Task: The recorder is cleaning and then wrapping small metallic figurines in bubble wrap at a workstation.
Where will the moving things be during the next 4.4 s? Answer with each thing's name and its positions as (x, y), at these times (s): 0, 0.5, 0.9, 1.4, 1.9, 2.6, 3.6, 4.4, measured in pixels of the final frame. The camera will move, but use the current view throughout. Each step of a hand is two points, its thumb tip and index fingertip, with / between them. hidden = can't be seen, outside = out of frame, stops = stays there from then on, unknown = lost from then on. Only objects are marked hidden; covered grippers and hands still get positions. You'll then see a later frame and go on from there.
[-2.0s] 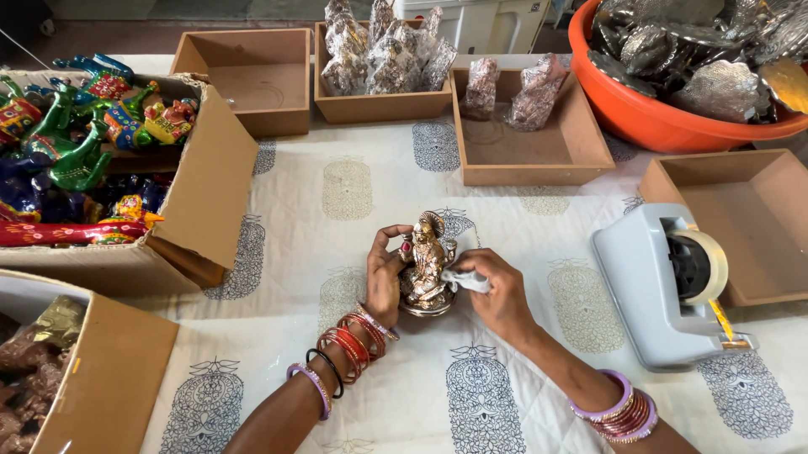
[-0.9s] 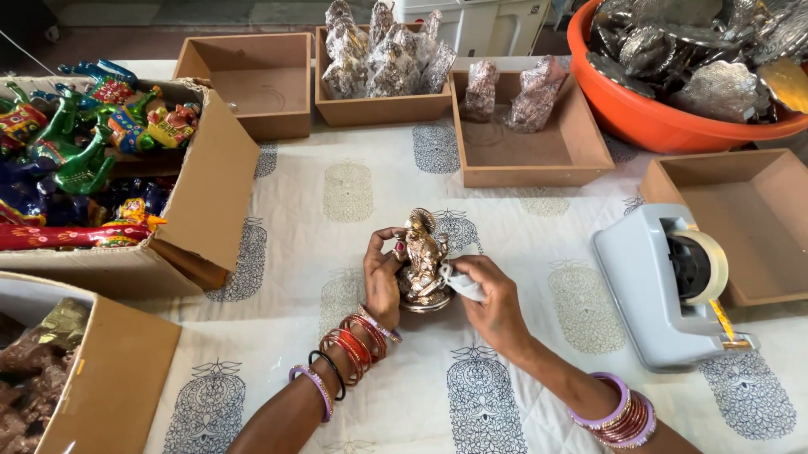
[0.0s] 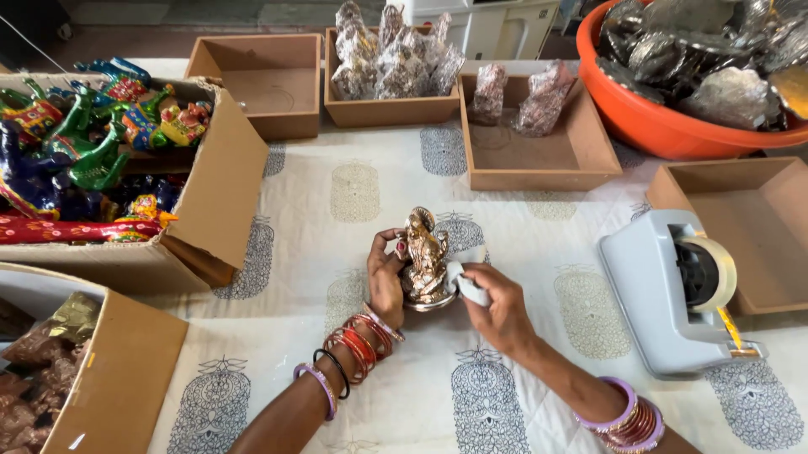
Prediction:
small metallic deity figurine: (424, 261) (426, 261) (428, 258) (439, 268) (448, 273) (451, 277) (445, 276) (441, 261)
white cleaning cloth: (468, 286) (482, 253) (458, 250) (471, 244) (486, 246) (490, 252) (502, 247) (480, 260)
left hand: (404, 258)/(404, 231) (423, 243)/(409, 227) (420, 242)/(411, 230) (440, 253)/(427, 230) (452, 277)/(436, 236) (454, 286)/(439, 254) (446, 269)/(443, 237) (428, 251)/(432, 226)
right hand: (465, 293)/(455, 273) (477, 276)/(471, 250) (471, 282)/(451, 253) (485, 285)/(457, 247) (483, 279)/(470, 241) (495, 284)/(470, 239) (522, 267)/(503, 241) (483, 277)/(480, 248)

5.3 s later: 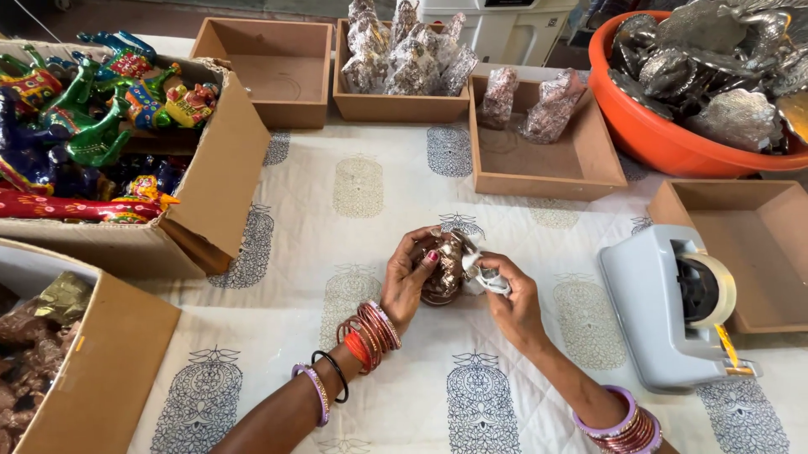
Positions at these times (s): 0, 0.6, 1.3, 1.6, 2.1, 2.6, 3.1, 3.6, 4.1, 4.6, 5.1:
small metallic deity figurine: (443, 266) (449, 269) (448, 262) (428, 269) (428, 271) (429, 282) (424, 255) (425, 254) (423, 251) (428, 256) (432, 266)
white cleaning cloth: (484, 275) (485, 278) (477, 288) (465, 285) (451, 290) (449, 294) (434, 302) (425, 310) (428, 305) (438, 294) (445, 292)
left hand: (435, 257)/(438, 229) (439, 259)/(442, 233) (456, 273)/(425, 232) (459, 277)/(426, 234) (413, 255)/(439, 238) (425, 270)/(451, 249) (394, 241)/(433, 234) (398, 238)/(434, 245) (408, 257)/(401, 232) (409, 244)/(430, 253) (419, 251)/(434, 254)
right hand: (487, 283)/(474, 263) (482, 287)/(465, 274) (477, 298)/(474, 257) (463, 318)/(460, 277) (450, 315)/(432, 288) (440, 318)/(426, 286) (447, 328)/(420, 293) (438, 354)/(427, 291) (450, 344)/(440, 280) (448, 329)/(448, 270) (442, 322)/(440, 270)

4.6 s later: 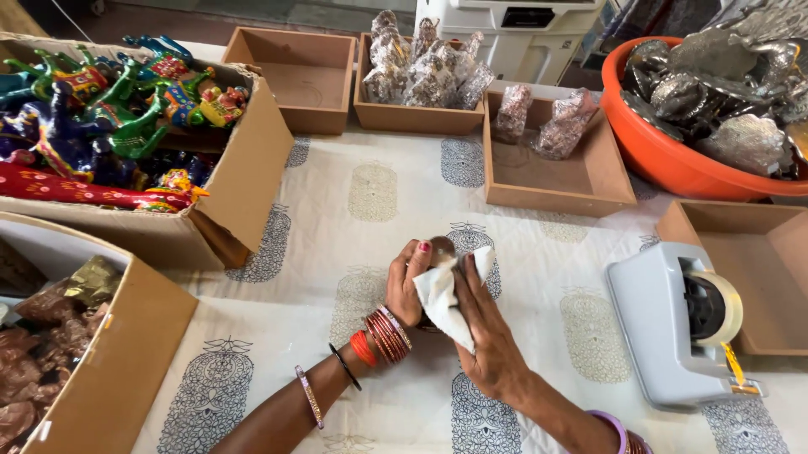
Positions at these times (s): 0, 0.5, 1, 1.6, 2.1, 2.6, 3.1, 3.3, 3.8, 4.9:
small metallic deity figurine: (439, 257) (443, 267) (445, 264) (439, 252) (430, 246) (427, 251) (425, 257) (427, 263) (420, 256) (429, 254)
white cleaning cloth: (448, 294) (456, 291) (461, 289) (442, 298) (434, 294) (436, 308) (432, 324) (459, 275) (444, 302) (448, 312)
left hand: (422, 244)/(441, 255) (432, 251)/(445, 255) (438, 257)/(442, 252) (407, 248)/(438, 247) (396, 240)/(423, 251) (421, 243)/(429, 240) (416, 247)/(408, 232) (416, 243)/(393, 236) (415, 258)/(411, 238) (432, 248)/(432, 233)
right hand: (457, 329)/(459, 270) (451, 321)/(453, 269) (458, 316)/(456, 266) (444, 321)/(454, 269) (447, 317)/(452, 267) (444, 336)/(429, 309) (428, 339)/(431, 310) (463, 298)/(459, 279) (438, 332)/(440, 310) (456, 314)/(457, 290)

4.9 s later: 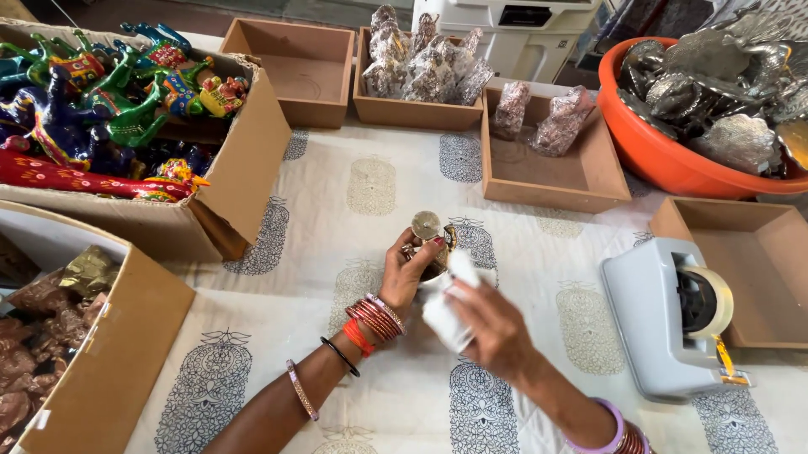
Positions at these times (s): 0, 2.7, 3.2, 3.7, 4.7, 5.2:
small metallic deity figurine: (432, 250) (429, 256) (429, 256) (429, 256) (438, 264) (443, 263)
white cleaning cloth: (451, 306) (464, 270) (463, 274) (463, 273) (450, 232) (479, 317)
left hand: (435, 243)/(435, 229) outside (349, 450)/(356, 399) (433, 363)/(413, 304) (419, 226)/(412, 215) (430, 227)/(423, 223)
right hand: (458, 308)/(459, 285) (474, 296)/(465, 256) (473, 299)/(465, 257) (476, 298)/(457, 257) (448, 240)/(429, 214) (488, 330)/(477, 287)

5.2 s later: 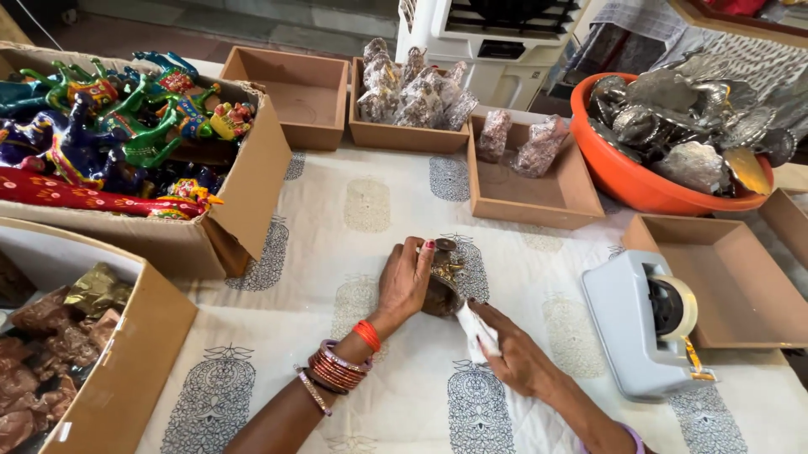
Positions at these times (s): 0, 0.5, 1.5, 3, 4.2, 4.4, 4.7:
small metallic deity figurine: (442, 279) (439, 288) (439, 284) (469, 287) (449, 257) (452, 268) (444, 262)
white cleaning cloth: (476, 330) (539, 291) (439, 244) (495, 309) (464, 265) (466, 273) (446, 285)
left hand: (429, 244)/(420, 241) (431, 270)/(424, 249) (432, 267)/(427, 241) (465, 294)/(458, 267) (443, 275)/(440, 249) (453, 296)/(446, 245) (441, 283)/(440, 247)
right hand: (486, 342)/(473, 301) (575, 297)/(555, 281) (456, 274)/(441, 239) (506, 316)/(492, 289) (468, 290)/(472, 245) (467, 289)/(480, 246) (452, 320)/(454, 286)

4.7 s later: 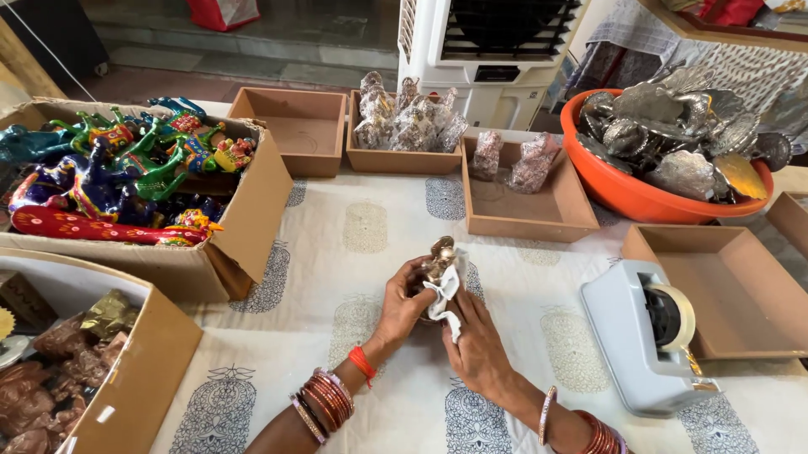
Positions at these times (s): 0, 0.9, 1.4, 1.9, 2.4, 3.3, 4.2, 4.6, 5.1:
white cleaning cloth: (444, 299) (459, 276) (473, 280) (454, 293) (451, 288) (558, 322) stops
left hand: (434, 293)/(433, 260) (435, 304)/(432, 261) (436, 309)/(437, 259) (451, 319)/(442, 264) (448, 317)/(435, 261) (434, 334)/(440, 289) outside outside outside
right hand: (447, 329)/(447, 296) (456, 289)/(458, 277) (463, 299)/(468, 283) (477, 328)/(458, 299) (479, 311)/(455, 281) outside outside outside outside

